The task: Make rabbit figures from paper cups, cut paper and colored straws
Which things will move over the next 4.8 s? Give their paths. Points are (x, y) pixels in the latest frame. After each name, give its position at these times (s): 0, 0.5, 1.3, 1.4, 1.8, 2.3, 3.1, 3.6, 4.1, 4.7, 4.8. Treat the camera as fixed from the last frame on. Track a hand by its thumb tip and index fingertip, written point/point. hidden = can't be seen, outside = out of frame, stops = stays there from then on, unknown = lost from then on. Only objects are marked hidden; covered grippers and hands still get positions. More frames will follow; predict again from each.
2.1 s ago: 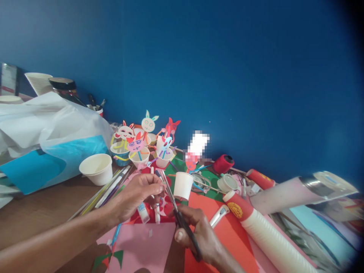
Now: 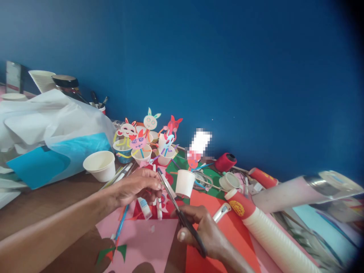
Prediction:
black-handled scissors: (178, 210) (182, 212) (171, 227) (170, 229) (163, 238) (158, 231) (159, 231) (152, 237) (144, 243) (150, 243) (150, 243)
tiny pink paper cutout: (163, 184) (155, 171) (159, 169) (159, 168) (161, 170) (166, 182) (182, 182) (181, 189) (186, 213) (187, 194) (187, 193)
left hand: (162, 187)/(161, 189) (155, 174)/(152, 180) (158, 169)/(157, 178) (159, 168)/(157, 175) (161, 171)/(158, 176) (169, 182)/(166, 188) (183, 179)/(182, 187) (182, 189)/(182, 194) (180, 214)/(187, 218) (188, 193)/(186, 199) (187, 193)/(186, 199)
right hand: (176, 237)/(176, 229) (184, 236)/(179, 216) (187, 244)/(182, 237) (188, 245)/(183, 240) (181, 250)/(174, 240) (176, 243)/(174, 231) (172, 240)/(171, 224) (166, 237)/(163, 233) (167, 245)/(163, 243) (189, 195)/(188, 200) (190, 196)/(189, 201)

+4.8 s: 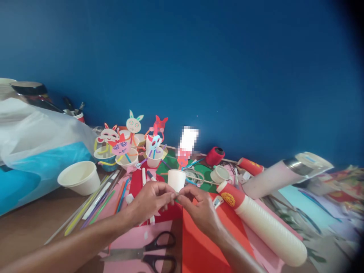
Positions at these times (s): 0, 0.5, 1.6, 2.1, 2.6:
white glue stick: (130, 199) (130, 199) (139, 207) (161, 186) (151, 177)
clear glue stick cap: hidden hidden (151, 212) (170, 187) (169, 221)
left hand: (175, 194)/(175, 201) (173, 198)/(182, 193) (154, 163)/(157, 166) (158, 173)/(161, 179) (156, 164)/(158, 172)
right hand: (179, 197)/(179, 202) (181, 193)/(183, 202) (156, 214)/(155, 214) (173, 189)/(170, 187) (171, 221)/(168, 222)

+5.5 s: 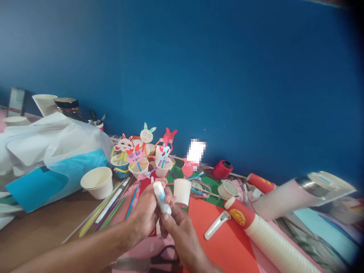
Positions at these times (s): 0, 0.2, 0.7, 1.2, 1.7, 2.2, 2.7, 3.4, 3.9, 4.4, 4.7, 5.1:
white glue stick: (162, 198) (163, 197) (162, 198) (161, 202) (161, 200) (172, 196) (193, 189) (187, 192) stops
left hand: (167, 183)/(167, 196) (166, 182)/(166, 188) (167, 182)/(165, 188) (169, 187)/(166, 196) (167, 186)/(164, 193) (169, 185)/(170, 184) (169, 178)/(172, 181) (171, 190)/(177, 183) (170, 191)/(178, 183) (171, 190)/(178, 182) (170, 189)/(177, 181) (173, 191)/(180, 183)
right hand: (166, 210)/(160, 219) (171, 207)/(161, 231) (167, 210)/(161, 232) (159, 220)/(163, 217) (159, 220)/(157, 208) (171, 206)/(164, 211) (196, 198)/(197, 188) (189, 199)/(189, 189) stops

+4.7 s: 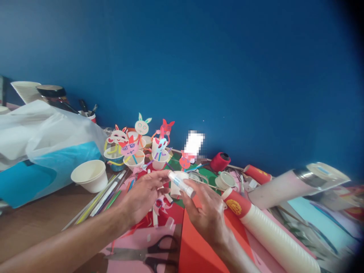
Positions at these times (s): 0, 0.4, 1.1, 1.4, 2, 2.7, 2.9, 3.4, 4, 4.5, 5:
white glue stick: (182, 184) (182, 185) (184, 184) (183, 184) (183, 184) (179, 187) (179, 187) (186, 190) (188, 174) (172, 176) (171, 179)
left hand: (166, 182)/(173, 174) (169, 185)/(176, 176) (168, 187)/(177, 176) (167, 184)/(174, 175) (169, 187)/(177, 176) (168, 187)/(175, 175) (169, 184)/(175, 174) (175, 185)/(180, 183) (171, 179)/(177, 182) (170, 177)/(177, 173) (171, 182)/(176, 184)
right hand: (185, 193)/(184, 182) (186, 195)/(184, 183) (188, 193)/(186, 181) (187, 193)/(185, 181) (186, 192)/(185, 181) (182, 195)/(181, 183) (184, 196)/(183, 184) (187, 195)/(185, 186) (191, 183)/(191, 178) (185, 181)/(168, 195) (171, 194)/(167, 193)

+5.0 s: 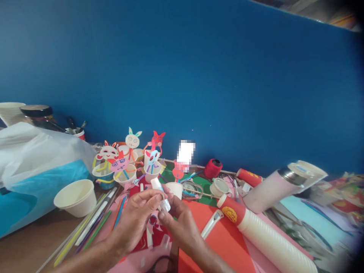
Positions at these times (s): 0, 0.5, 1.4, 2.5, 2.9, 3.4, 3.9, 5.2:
white glue stick: (160, 194) (160, 195) (169, 200) (161, 211) (166, 206) (126, 241) (121, 262) (121, 262)
clear glue stick cap: (165, 241) (165, 241) hidden (175, 207) (173, 204) (143, 236) (138, 266) (138, 266)
left hand: (162, 197)/(167, 198) (162, 195)/(167, 196) (168, 209)/(170, 217) (171, 221)/(173, 232) (169, 219)/(171, 230) (151, 179)/(152, 184) (167, 196)/(165, 205) (169, 204)/(168, 212)
right hand: (163, 210)/(159, 209) (161, 211)/(163, 215) (177, 229)/(176, 219) (179, 210)/(176, 204) (176, 206)/(174, 205) (146, 241)/(142, 236) (179, 197)/(172, 195) (181, 192)/(178, 194)

